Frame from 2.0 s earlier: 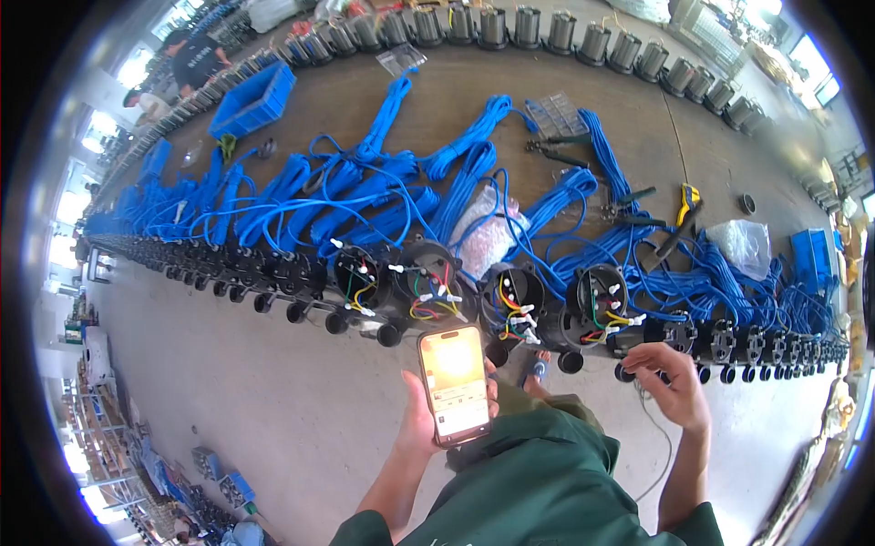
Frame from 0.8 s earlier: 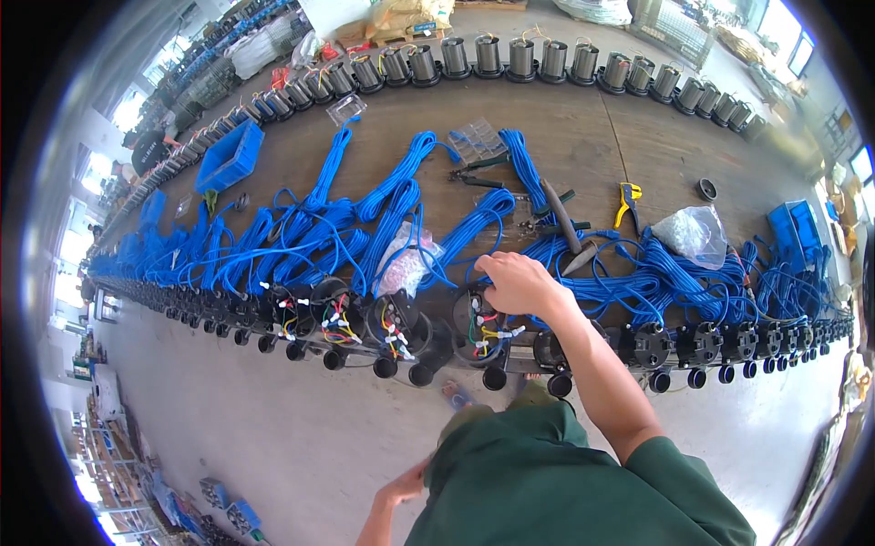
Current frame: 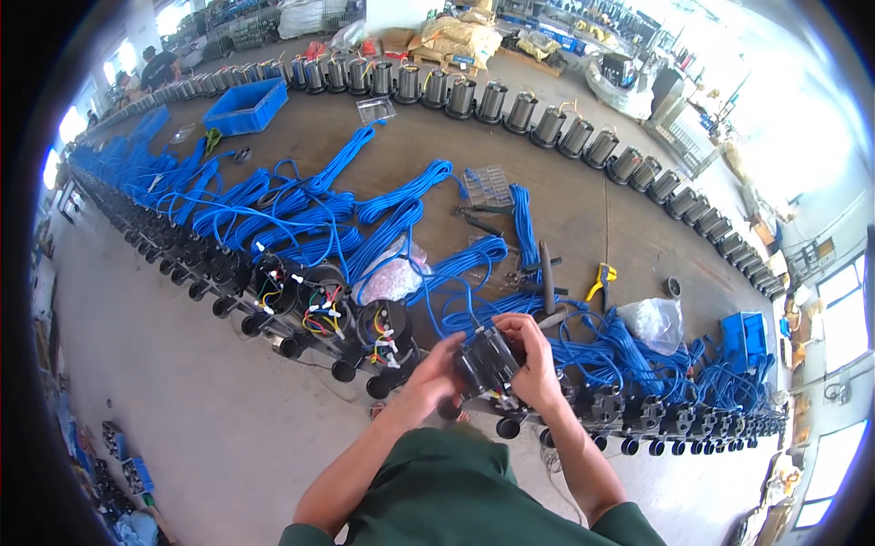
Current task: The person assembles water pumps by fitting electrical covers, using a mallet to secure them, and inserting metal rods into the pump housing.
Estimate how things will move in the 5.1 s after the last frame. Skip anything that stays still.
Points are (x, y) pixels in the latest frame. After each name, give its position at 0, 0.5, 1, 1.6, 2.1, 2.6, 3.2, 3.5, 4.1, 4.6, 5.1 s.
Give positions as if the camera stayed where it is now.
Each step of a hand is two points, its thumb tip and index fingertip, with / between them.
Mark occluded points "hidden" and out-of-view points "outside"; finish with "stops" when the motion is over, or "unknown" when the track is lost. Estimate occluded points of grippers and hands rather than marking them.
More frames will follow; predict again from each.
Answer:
black pump cover with blue cord: (487, 360) (487, 333) (483, 347) (488, 353) (488, 344) (494, 345) (495, 348) (492, 348) (482, 358) (477, 366) (463, 366)
left hand: (457, 374)/(463, 335) (464, 355)/(467, 306) (471, 389)/(451, 341) (487, 398)/(490, 351) (475, 365)/(468, 349) (481, 372)/(474, 359) (478, 363)/(460, 329) (470, 364)/(452, 322) (472, 395)/(454, 352) (453, 401)/(438, 357) (468, 389)/(451, 356)
right hand: (500, 351)/(500, 326) (473, 321)/(476, 327) (487, 318)/(485, 320) (488, 364)/(498, 310) (488, 334)/(507, 316) (493, 333)/(511, 321) (490, 333)/(511, 320) (489, 336)/(510, 320) (478, 365)/(504, 328) (463, 385)/(483, 335) (457, 388)/(470, 337)

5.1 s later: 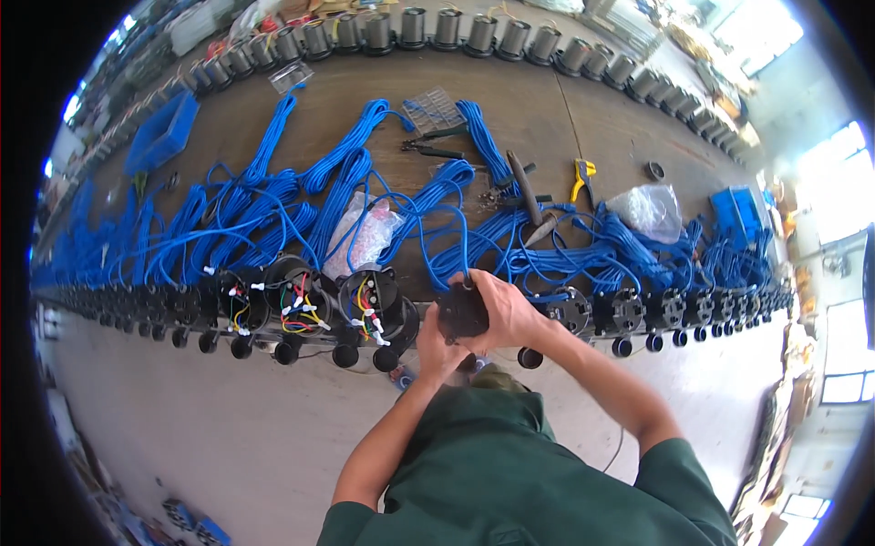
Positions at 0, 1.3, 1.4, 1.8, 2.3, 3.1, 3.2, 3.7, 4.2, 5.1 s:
hammer with dark handle: (529, 202) (550, 187) (561, 191) (589, 266) (537, 335) (520, 322) (529, 306) (519, 303) (490, 298) (520, 301)
left hand: (476, 332)/(448, 303) (463, 321)/(452, 292) (463, 324)/(454, 294) (464, 324)/(451, 293) (464, 325)/(451, 293) (467, 320)/(456, 293) (468, 316)/(456, 290) (499, 333)/(460, 285) stops
right hand: (465, 340)/(461, 280) (550, 187)/(549, 186) (553, 174)/(554, 176) (576, 285)/(571, 282) (535, 359)/(542, 340) (527, 338)/(534, 326) (533, 326)/(545, 317) (527, 327)/(536, 318) (501, 324)/(510, 314) (525, 329)/(538, 321)

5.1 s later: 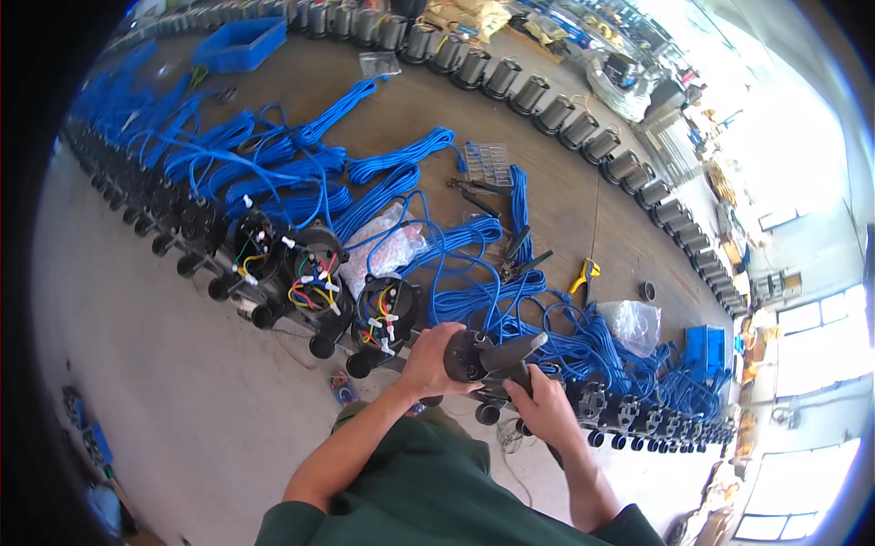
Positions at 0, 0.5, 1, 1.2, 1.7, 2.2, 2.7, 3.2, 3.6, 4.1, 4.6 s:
black pump cover with blue cord: (468, 355) (473, 357) (479, 359) (474, 359) (482, 359) (484, 358) (476, 354) (496, 368) (480, 359) (448, 369) (434, 377)
hammer with dark handle: (515, 360) (481, 361) (508, 362) (526, 362) (548, 357) (541, 367) (467, 356) (508, 362) (544, 400) (513, 428) (494, 425)
left hand: (476, 384)/(464, 329) (476, 383)/(466, 329) (474, 380)/(463, 328) (464, 383)/(454, 330) (470, 383)/(459, 332) (472, 382)/(462, 331) (458, 381)/(453, 335) (465, 379)/(459, 336) (444, 391)/(421, 335) (433, 404)/(427, 385) (418, 407)/(407, 384)
right hand: (510, 386)/(521, 383) (479, 383)/(494, 379) (507, 385)/(523, 384) (510, 389)/(526, 368) (532, 380)/(542, 380) (519, 386)/(537, 379) (468, 384)/(488, 376) (505, 381)/(519, 379) (529, 422)/(525, 414) (500, 441)/(498, 444) (487, 437)/(483, 442)

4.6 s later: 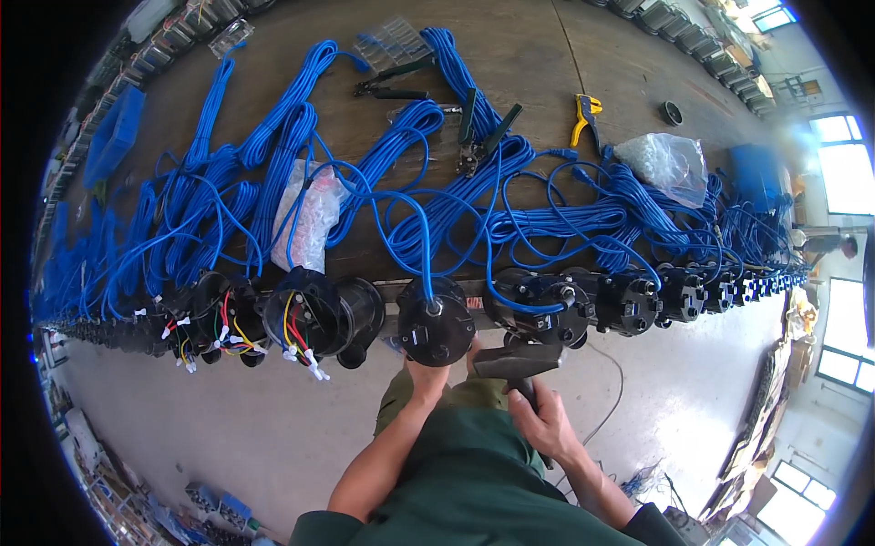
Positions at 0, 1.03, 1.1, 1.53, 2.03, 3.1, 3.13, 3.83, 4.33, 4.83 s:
black pump cover with blue cord: (305, 308) (305, 308) (305, 308) (305, 308) (305, 308) (305, 308) (305, 308) (305, 308) (329, 297) (318, 310)
hammer with dark handle: (520, 373) (517, 375) (534, 371) (524, 369) (527, 361) (484, 311) (481, 309) (481, 255) (493, 188) (495, 213)
left hand: (452, 345)/(430, 325) (452, 350)/(433, 326) (454, 353)/(433, 326) (459, 352)/(439, 324) (458, 351)/(452, 332) (385, 366)/(382, 365) (384, 369)/(381, 368) (277, 343)/(263, 327) (310, 304)/(307, 294) (293, 309)/(282, 281)
right hand: (513, 395)/(514, 396) (507, 392)/(512, 399) (519, 394)/(523, 399) (507, 397)/(514, 394) (510, 387)/(517, 383) (503, 335)/(507, 303) (502, 334)/(506, 302) (536, 276)/(532, 262) (521, 204)/(518, 200) (259, 284)/(333, 291)

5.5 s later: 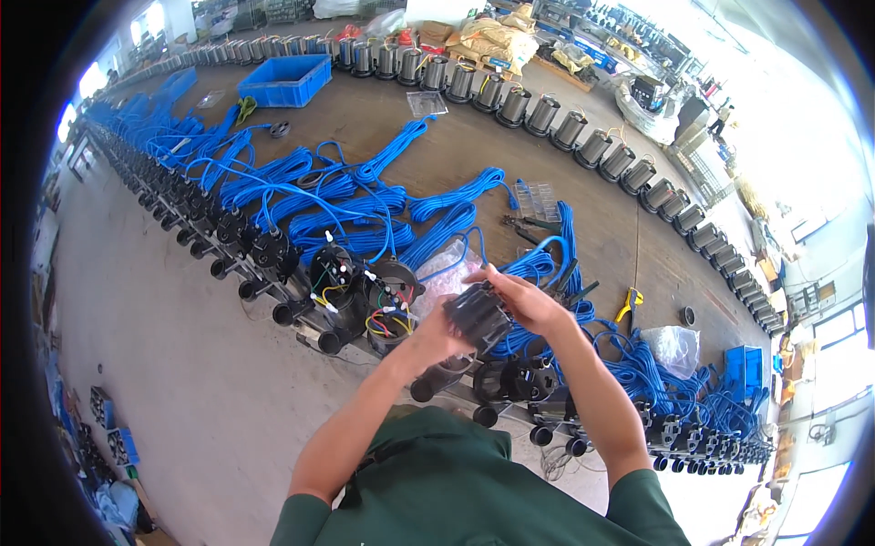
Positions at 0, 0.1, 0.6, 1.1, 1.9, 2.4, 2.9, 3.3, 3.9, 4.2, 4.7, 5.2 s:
black pump cover with blue cord: (477, 314) (480, 315) (483, 333) (477, 328) (479, 326) (480, 325) (469, 339) (472, 342) (474, 344) (468, 344) (448, 342) (448, 347)
left hand: (476, 345)/(469, 297) (472, 342)/(470, 303) (442, 351)/(438, 351) (455, 354)/(452, 339) (461, 350)/(449, 334) (473, 349)/(455, 332) (461, 363)/(442, 334) (457, 361)/(447, 332) (451, 366)/(450, 347) (439, 373)/(440, 355) (443, 349)/(443, 323) (452, 354)/(445, 326)
right hand: (492, 267)/(472, 290) (485, 266)/(464, 286) (485, 286)/(471, 311) (477, 291)/(470, 313) (480, 284)/(473, 302) (479, 284)/(473, 303) (472, 296)/(472, 309) (482, 297)/(476, 312) (493, 302)/(482, 316) (482, 303)/(479, 315) (453, 314)/(458, 321) (443, 328)/(445, 322)

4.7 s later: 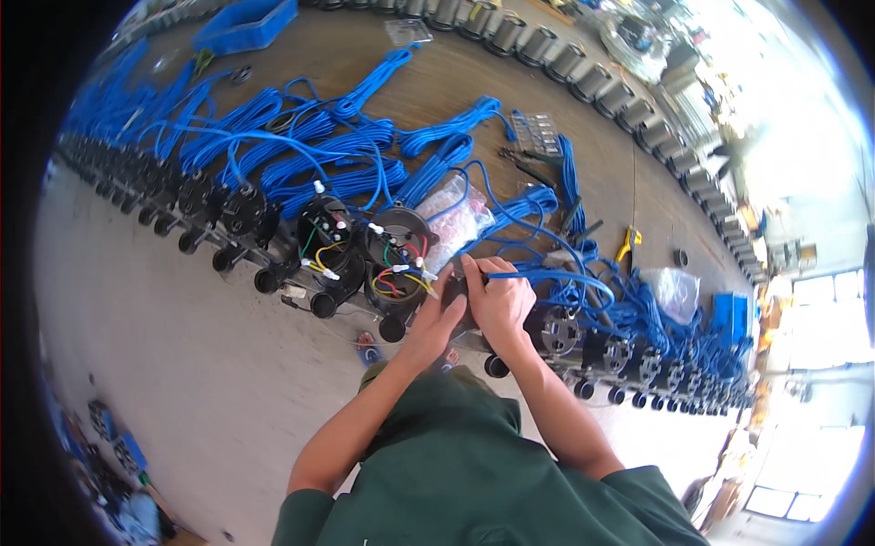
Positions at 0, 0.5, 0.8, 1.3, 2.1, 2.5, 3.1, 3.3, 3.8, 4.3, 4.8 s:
black pump cover with blue cord: (462, 293) (461, 300) (462, 313) (469, 306) (473, 314) (455, 318) (474, 311) (475, 313) (474, 313) (481, 312) (486, 311)
hammer with dark handle: (577, 273) (577, 273) (577, 273) (577, 273) (577, 273) (577, 273) (569, 271) (569, 269) (636, 330) (537, 334) (502, 316)
left hand: (457, 302)/(451, 271) (465, 306)/(454, 274) (477, 344)/(451, 288) (479, 333)/(460, 298) (474, 316)/(471, 284) (469, 318)/(467, 288) (476, 316)/(473, 284) (478, 318)/(474, 286) (476, 317)/(472, 286) (489, 311)/(483, 284) (496, 344)/(484, 279)
right hand: (467, 263)/(471, 270) (460, 280)/(459, 273) (462, 286)/(463, 282) (478, 279)/(478, 278) (602, 216)/(592, 205) (419, 238)/(420, 227) (561, 289)/(576, 280) (567, 287)/(578, 281) (608, 338)/(606, 338) (541, 357)/(549, 352) (513, 343)/(520, 335)

